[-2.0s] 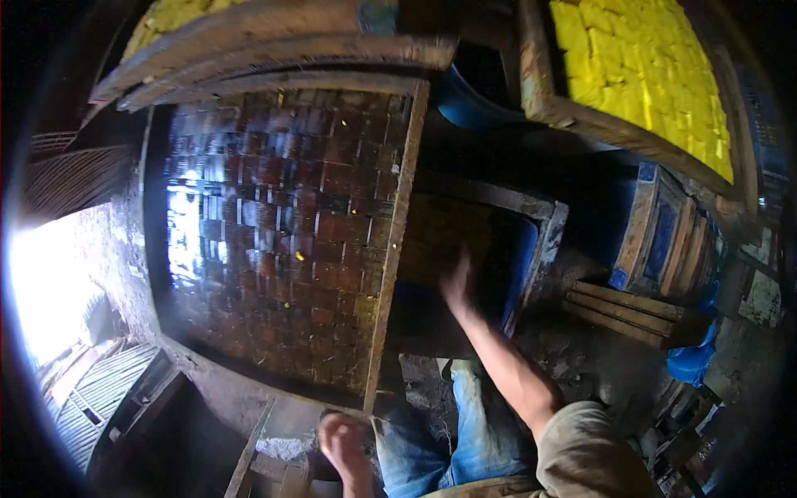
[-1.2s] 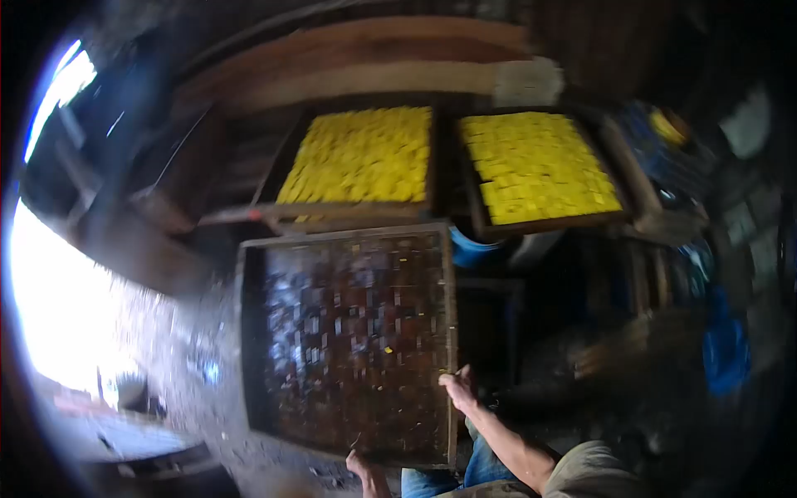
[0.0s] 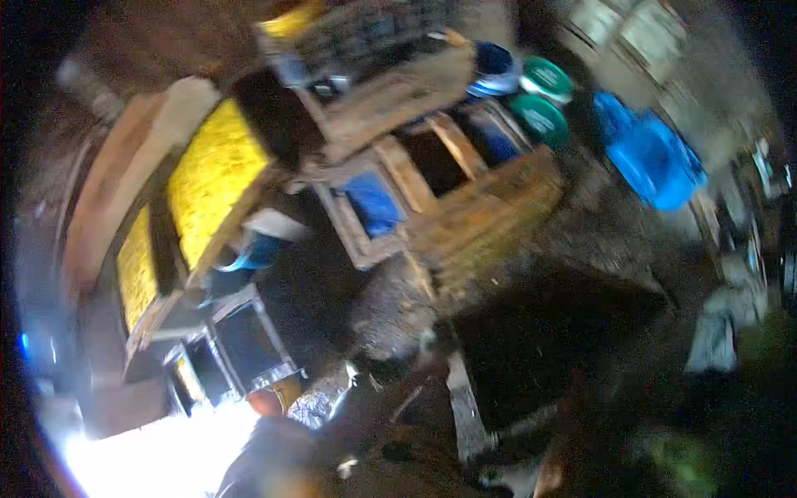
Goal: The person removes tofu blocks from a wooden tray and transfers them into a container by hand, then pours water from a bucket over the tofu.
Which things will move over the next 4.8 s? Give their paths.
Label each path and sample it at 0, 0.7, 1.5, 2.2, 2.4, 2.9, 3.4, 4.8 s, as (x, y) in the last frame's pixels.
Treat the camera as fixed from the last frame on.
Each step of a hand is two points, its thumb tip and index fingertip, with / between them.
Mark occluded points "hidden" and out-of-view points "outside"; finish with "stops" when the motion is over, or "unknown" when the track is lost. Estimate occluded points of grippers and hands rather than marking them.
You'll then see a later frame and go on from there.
wooden tray of yellow tofu: (218, 181) (218, 181) (218, 181) (207, 194) (212, 196) (214, 196) (183, 218) (201, 398)
left hand: (357, 352)/(362, 353) (275, 450)/(276, 447) (236, 384)/(238, 378) (230, 239)/(236, 241) (221, 244)/(234, 238) (227, 237)/(234, 235) (182, 284)/(193, 288) (171, 420)/(182, 423)
right hand: (585, 358)/(581, 353) (500, 250)/(499, 252) (359, 251)/(366, 249) (196, 141)/(195, 134) (192, 149)/(198, 143) (182, 148)/(194, 142) (157, 136)/(168, 131) (218, 359)/(231, 357)

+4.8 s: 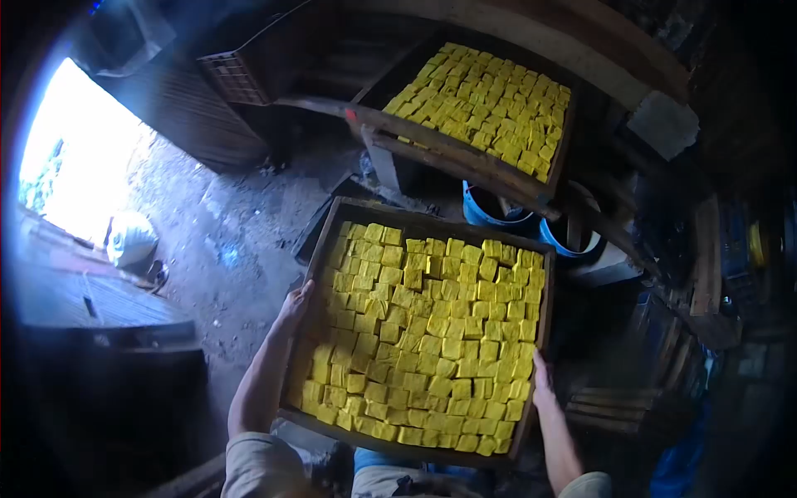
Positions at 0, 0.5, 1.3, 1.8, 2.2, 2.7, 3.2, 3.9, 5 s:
wooden tray of yellow tofu: (421, 334) (409, 288) (416, 287) (415, 274) stops
stack of yellow tofu blocks: hidden hidden hidden hidden (489, 247) (474, 284) (486, 295) (487, 298) (486, 311)
left hand: (310, 281)/(317, 297) (325, 221)/(329, 238) (327, 226)/(321, 220) (425, 324)/(421, 319) (486, 248)/(479, 240) (479, 281)/(470, 278) (470, 283)/(477, 275) (473, 287)/(476, 280) (479, 302)/(482, 290)
right hand: (533, 353)/(526, 354) (496, 340)/(497, 341) (510, 259)/(504, 243) (495, 233)/(487, 230) (502, 236)/(489, 225) (504, 245)/(498, 237) (512, 243)/(499, 236) (504, 282)/(494, 271) (497, 301)/(495, 291)

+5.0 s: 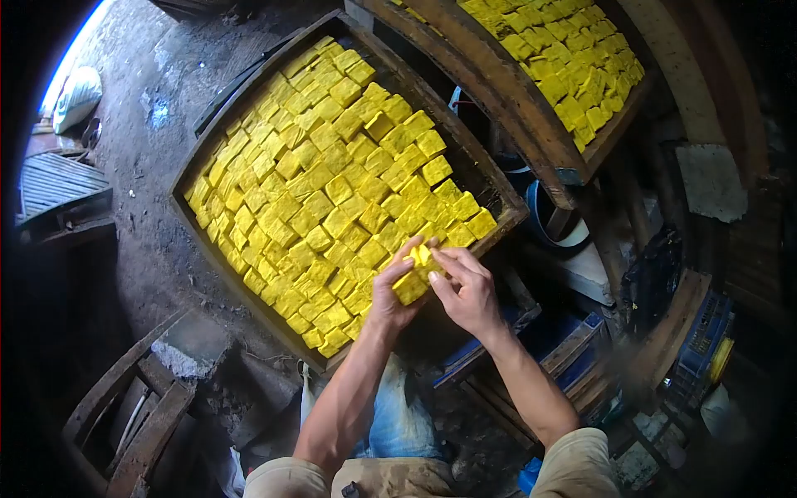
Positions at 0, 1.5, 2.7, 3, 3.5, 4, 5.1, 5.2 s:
stack of yellow tofu blocks: (415, 275) (343, 284) (367, 289) (351, 305) (336, 312) (331, 320) (374, 288) (361, 303)
handful of yellow tofu blocks: hidden hidden (461, 233) (455, 238) (442, 223) (426, 215) hidden hidden
left hand: (409, 260)/(421, 237) (320, 280)/(342, 246) (325, 272)/(354, 251) (312, 285)/(340, 264) (298, 297)/(324, 278) (292, 302)/(320, 282) (345, 262)/(379, 258) (342, 261)/(386, 261)
right hand: (434, 272)/(437, 255) (445, 195)/(457, 173) (464, 233)/(481, 213) (449, 244)/(456, 229) (439, 234)/(448, 209) (422, 223)/(436, 200) (383, 313)/(380, 271) (369, 333)/(361, 300)

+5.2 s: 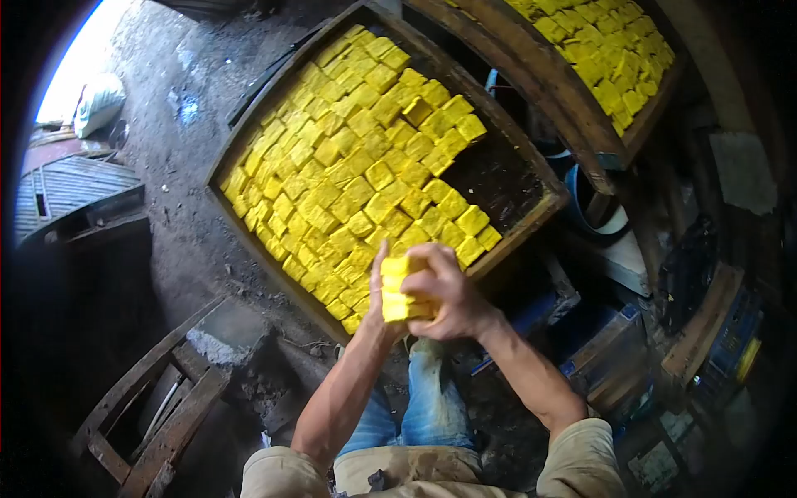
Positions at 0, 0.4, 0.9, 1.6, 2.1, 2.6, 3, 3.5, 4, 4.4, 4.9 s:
stack of yellow tofu blocks: (405, 289) (404, 312) (372, 328) (356, 333) (346, 344) (381, 360) (439, 372) (443, 356) (476, 342) (472, 347) (450, 359)
handful of yellow tofu blocks: hidden (469, 220) (469, 220) (446, 219) (413, 191) (523, 309) hidden hidden hidden hidden hidden
left hand: (385, 247)/(429, 247) (375, 276)/(416, 277) (335, 296)/(375, 291) (317, 304)/(356, 297) (303, 315)/(339, 307) (354, 326)/(390, 327) (418, 338)/(440, 343) (427, 325)/(446, 339) (474, 300)/(495, 320) (456, 322)/(473, 336) (449, 335)/(457, 343)
right hand: (412, 318)/(406, 285) (479, 245)/(487, 227) (471, 227)/(484, 201) (446, 225)/(459, 203) (413, 210)/(428, 187) (535, 323)/(533, 297) (490, 275)/(497, 270) (503, 262)/(518, 256) (461, 368)/(486, 329) (477, 359)/(482, 336) (447, 282)/(454, 278)

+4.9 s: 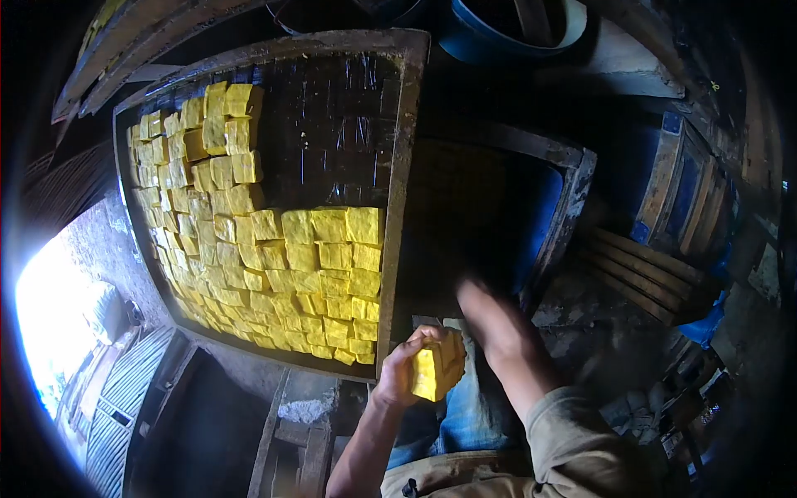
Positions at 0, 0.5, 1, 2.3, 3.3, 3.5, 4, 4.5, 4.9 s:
stack of yellow tofu blocks: (436, 366) (442, 361) (440, 360) (440, 355) (435, 372) (433, 370) (489, 307) hidden hidden
left hand: (415, 338)/(439, 336) (415, 338)/(442, 333) (414, 345)/(440, 336) (408, 335)/(435, 323) (439, 359)/(448, 328) (435, 354)/(443, 327) (447, 272)/(465, 257) (427, 358)/(434, 329) (414, 382)/(417, 354)
right hand: (425, 235)/(434, 222) (474, 190)/(483, 181) (470, 183)/(479, 175) (467, 235)/(474, 224) (464, 226)/(471, 217) (475, 227)/(484, 217) (484, 321)/(471, 286) (491, 190)/(498, 175) (501, 181)/(512, 166)

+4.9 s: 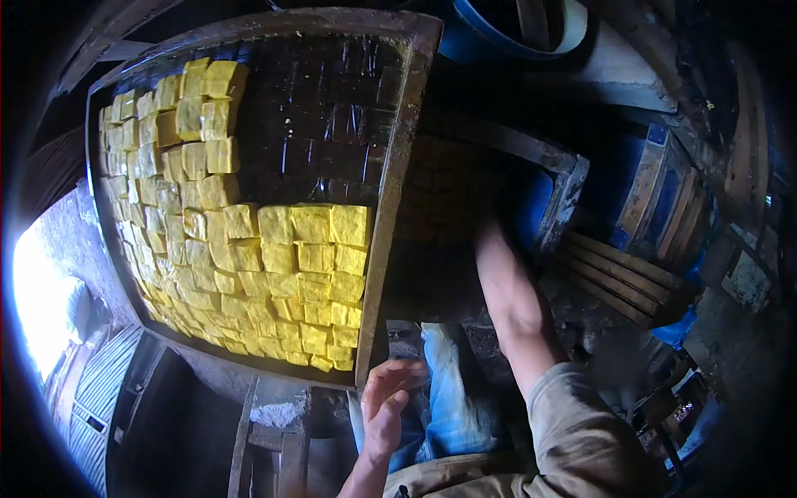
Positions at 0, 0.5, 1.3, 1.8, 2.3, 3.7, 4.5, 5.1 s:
stack of yellow tofu blocks: (350, 225) (350, 225) (318, 243) (290, 243) (236, 253) (252, 376) (248, 375) (226, 330)
handful of yellow tofu blocks: hidden hidden hidden hidden (293, 302) (276, 310) (218, 295) (215, 334)
left hand: (405, 394)/(405, 364) (268, 375)/(269, 353) (246, 362)/(243, 342) (238, 354)/(238, 332) (224, 343)/(227, 324) (214, 387)/(215, 352) (214, 388)/(213, 351) (195, 350)/(191, 313)
right hand: (486, 183)/(498, 168) (330, 244)/(325, 203) (302, 265)/(286, 224) (270, 267)/(265, 223) (222, 282)/(208, 238) (307, 304)/(288, 279) (241, 287)/(223, 247) (240, 325)/(223, 300)

